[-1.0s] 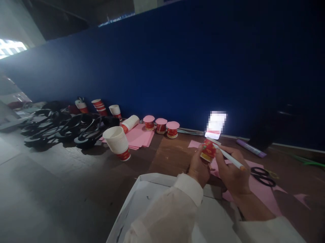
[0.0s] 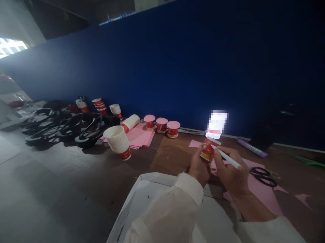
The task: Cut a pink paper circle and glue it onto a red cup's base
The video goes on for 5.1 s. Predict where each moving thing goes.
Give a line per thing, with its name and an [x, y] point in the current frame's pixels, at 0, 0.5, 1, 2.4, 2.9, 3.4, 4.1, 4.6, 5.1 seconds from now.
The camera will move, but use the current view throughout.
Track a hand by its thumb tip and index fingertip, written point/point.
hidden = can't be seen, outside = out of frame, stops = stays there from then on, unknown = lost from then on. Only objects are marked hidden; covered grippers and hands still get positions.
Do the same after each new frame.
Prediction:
white marker with orange end: [227, 158] [231, 157] [228, 157] [224, 158] [227, 160] [239, 157] [235, 157] stops
left hand: [201, 145]/[209, 145] [201, 145]/[210, 144] [202, 146]/[209, 145] [202, 146]/[209, 146] [201, 145]/[209, 145] [211, 148]/[211, 145] [215, 149]/[212, 148] stops
right hand: [217, 150]/[217, 148] [219, 149]/[220, 146] [217, 150]/[218, 148] [213, 152]/[214, 150] [215, 151]/[215, 150] [225, 148]/[225, 147] [221, 148]/[222, 147] stops

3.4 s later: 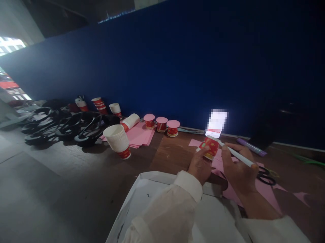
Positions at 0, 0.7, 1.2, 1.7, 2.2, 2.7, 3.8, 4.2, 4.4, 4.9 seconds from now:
white marker with orange end: [239, 156] [235, 155] [234, 155] [234, 155] [234, 155] [232, 155] [229, 157] [234, 158] [230, 157] [227, 156]
right hand: [225, 147]/[225, 145] [221, 147]/[221, 146] [221, 147]/[220, 146] [220, 147]/[220, 146] [221, 147]/[221, 146] [220, 148]/[220, 147] [217, 150]/[216, 149] [219, 149]/[219, 148] [217, 149]/[218, 148] [215, 149]/[215, 148]

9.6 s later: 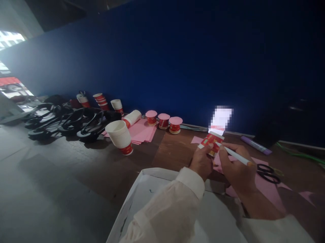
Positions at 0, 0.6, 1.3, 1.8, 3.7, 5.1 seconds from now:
small red paper cup: [213, 144] [213, 143] [221, 147] [223, 143] [219, 140] [219, 140]
white marker with orange end: [236, 155] [241, 157] [239, 152] [239, 152] [244, 155] [243, 153]
left hand: [215, 143]/[213, 143] [211, 141]/[210, 140] [228, 150]/[222, 147] [237, 148]/[229, 142] [223, 140]/[224, 141] [224, 140]/[224, 141]
right hand: [222, 147]/[222, 145] [231, 147]/[230, 140] [230, 138]/[218, 140] unknown

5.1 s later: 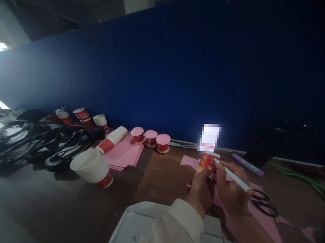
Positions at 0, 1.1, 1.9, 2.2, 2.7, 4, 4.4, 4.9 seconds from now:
left hand: [213, 167]/[214, 164] [212, 165]/[212, 165] [211, 165]/[211, 166] [211, 165]/[211, 165] [209, 164]/[211, 161] [209, 163]/[210, 161] stops

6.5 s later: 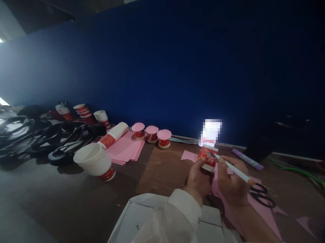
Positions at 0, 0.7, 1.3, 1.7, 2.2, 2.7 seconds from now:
white marker with orange end: [236, 170] [235, 171] [235, 171] [235, 172] [235, 171] [228, 173]
right hand: [220, 159]/[219, 158] [219, 160]/[219, 160] [220, 161]/[218, 161] [219, 161]/[217, 161] [220, 161]/[218, 160] [213, 163]/[213, 162]

